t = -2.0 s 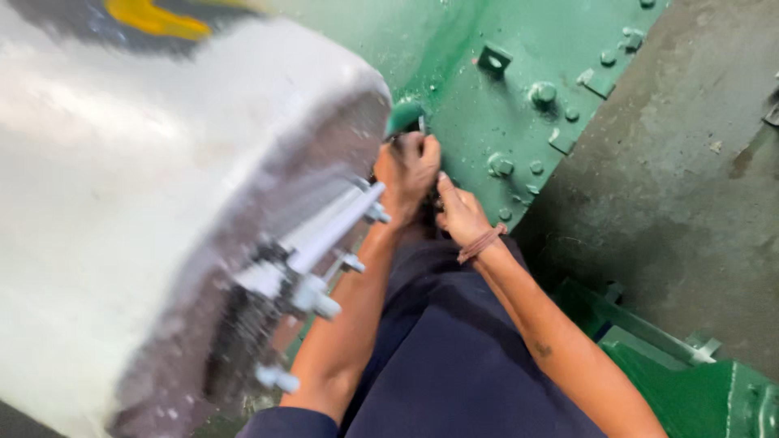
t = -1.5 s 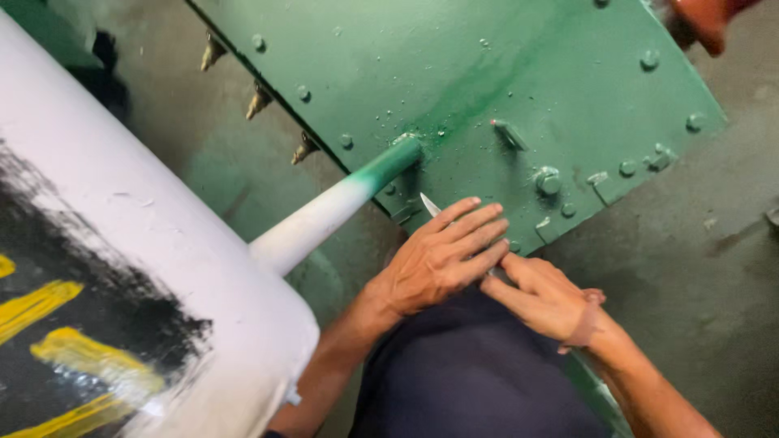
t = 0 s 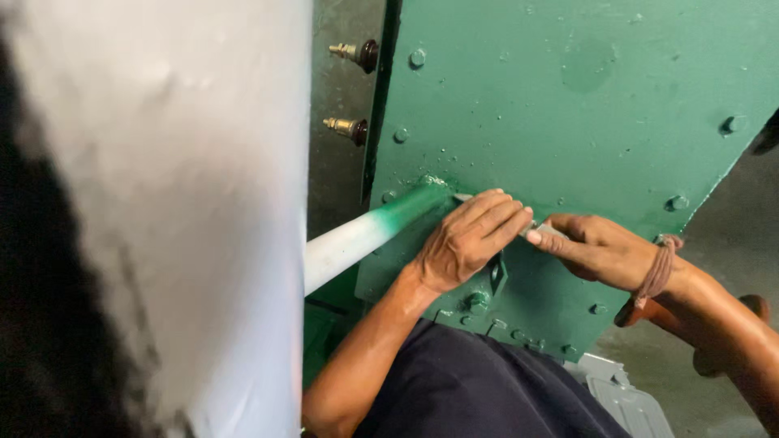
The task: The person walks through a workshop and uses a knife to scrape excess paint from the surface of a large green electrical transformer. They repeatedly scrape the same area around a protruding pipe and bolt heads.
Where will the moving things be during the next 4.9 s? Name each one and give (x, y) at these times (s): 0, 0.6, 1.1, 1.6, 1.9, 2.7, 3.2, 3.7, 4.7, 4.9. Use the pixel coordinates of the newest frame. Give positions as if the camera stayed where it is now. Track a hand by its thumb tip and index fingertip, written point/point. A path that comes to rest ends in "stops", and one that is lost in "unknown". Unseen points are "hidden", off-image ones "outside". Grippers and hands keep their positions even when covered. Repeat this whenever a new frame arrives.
metal knife with pointed blade: (467, 200) (502, 193) (447, 228) (442, 213) (445, 212) (448, 201) (442, 209) (457, 195) (456, 206) (454, 213)
left hand: (509, 231)/(523, 206) (481, 197)/(488, 194) (482, 282)/(490, 258) (479, 273)/(476, 267) (473, 270)/(472, 263) (470, 265)/(471, 261) (467, 261)/(468, 257) (483, 258)/(482, 254) (486, 259)/(487, 257) (486, 266)/(486, 263)
right hand: (531, 234)/(538, 241) (504, 202)/(556, 210) (472, 297)/(473, 300) (446, 282)/(446, 291) (443, 276)/(442, 284) (433, 271)/(438, 280) (431, 267)/(434, 272) (439, 264)/(451, 273) (444, 272)/(458, 280) (446, 273)/(460, 283)

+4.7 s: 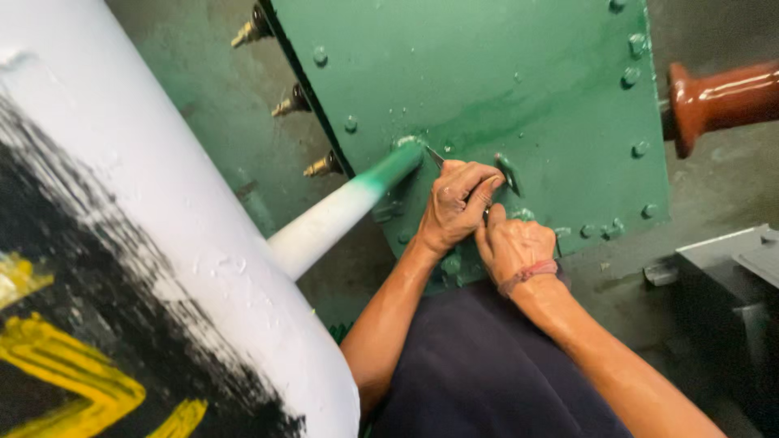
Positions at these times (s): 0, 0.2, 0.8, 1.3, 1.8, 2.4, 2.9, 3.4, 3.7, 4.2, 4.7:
metal knife with pointed blade: (438, 158) (441, 166) (433, 169) (438, 157) (438, 160) (435, 169) (438, 173) (438, 164) (436, 173) (433, 177) (440, 180)
left hand: (492, 178)/(491, 177) (496, 185)/(495, 184) (494, 199)/(493, 196) (492, 192)/(491, 190) (489, 192)/(490, 188) (490, 197)/(489, 193) (493, 196)/(493, 194) (491, 190)/(492, 189) (489, 199)/(490, 196) (479, 194)/(481, 195) (506, 208)/(500, 206)
right hand: (474, 224)/(493, 225) (477, 225)/(496, 227) (467, 238)/(483, 239) (472, 228)/(490, 232) (469, 231)/(484, 231) (473, 237)/(482, 237) (472, 245)/(492, 240) (473, 236)/(493, 231) (472, 241)/(493, 236) (492, 225)/(488, 263) (499, 228)/(499, 263)

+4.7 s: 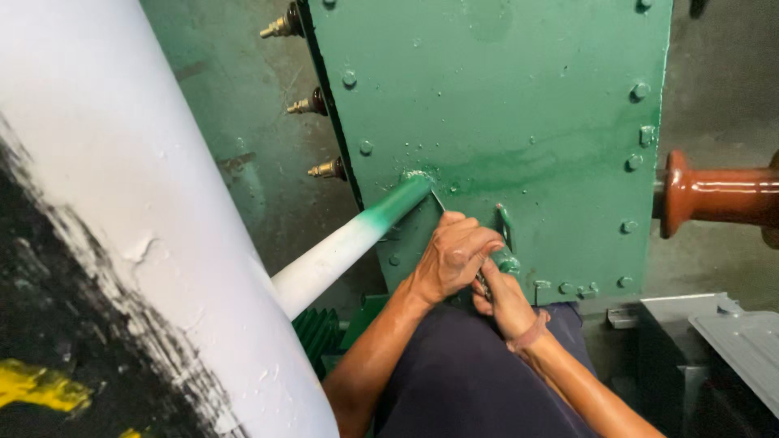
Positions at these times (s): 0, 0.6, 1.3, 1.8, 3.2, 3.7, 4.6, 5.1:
metal knife with pointed blade: (441, 206) (431, 181) (446, 206) (450, 212) (451, 209) (468, 193) (442, 181) (423, 173)
left hand: (498, 249)/(493, 246) (482, 232)/(481, 229) (488, 235)/(487, 232) (494, 254)/(491, 249) (493, 238)/(495, 235) (518, 242)/(518, 229) (531, 238)/(497, 176) (521, 219)/(483, 164)
right hand: (487, 260)/(480, 293) (474, 252)/(474, 282) (479, 263)/(477, 280) (478, 267)/(480, 281) (479, 256)/(486, 258) (519, 258)/(520, 262) (513, 198)/(537, 188) (494, 175)/(518, 167)

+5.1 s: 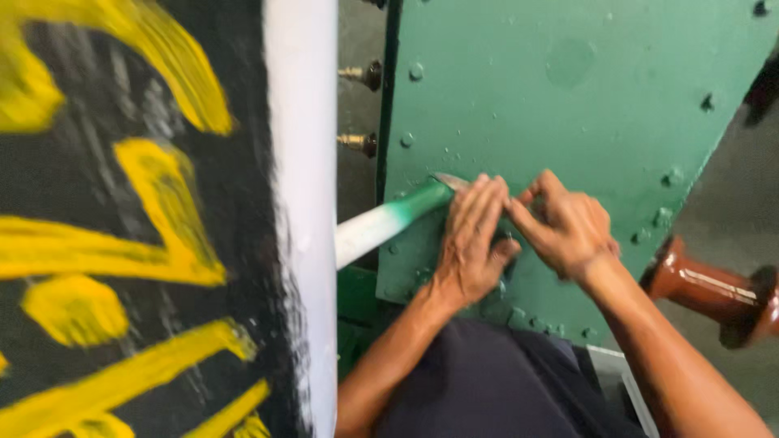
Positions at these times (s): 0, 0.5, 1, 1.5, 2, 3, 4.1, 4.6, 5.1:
metal knife with pointed blade: (455, 184) (452, 184) (488, 197) (492, 211) (473, 215) (488, 227) (486, 218) (487, 208) (470, 233)
left hand: (533, 260)/(514, 195) (536, 259)/(514, 196) (542, 278)/(535, 204) (528, 306)/(530, 238) (494, 302)/(509, 250) (487, 298)/(501, 247) (480, 294)/(496, 245) (473, 289)/(493, 243) (445, 267)/(460, 251)
right hand: (519, 209)/(543, 208) (515, 209)/(538, 207) (539, 231)/(564, 228) (531, 260)/(556, 260) (496, 275)/(512, 285) (501, 260)/(518, 272) (500, 252)/(520, 263) (494, 253)/(513, 266) (467, 269)/(494, 269)

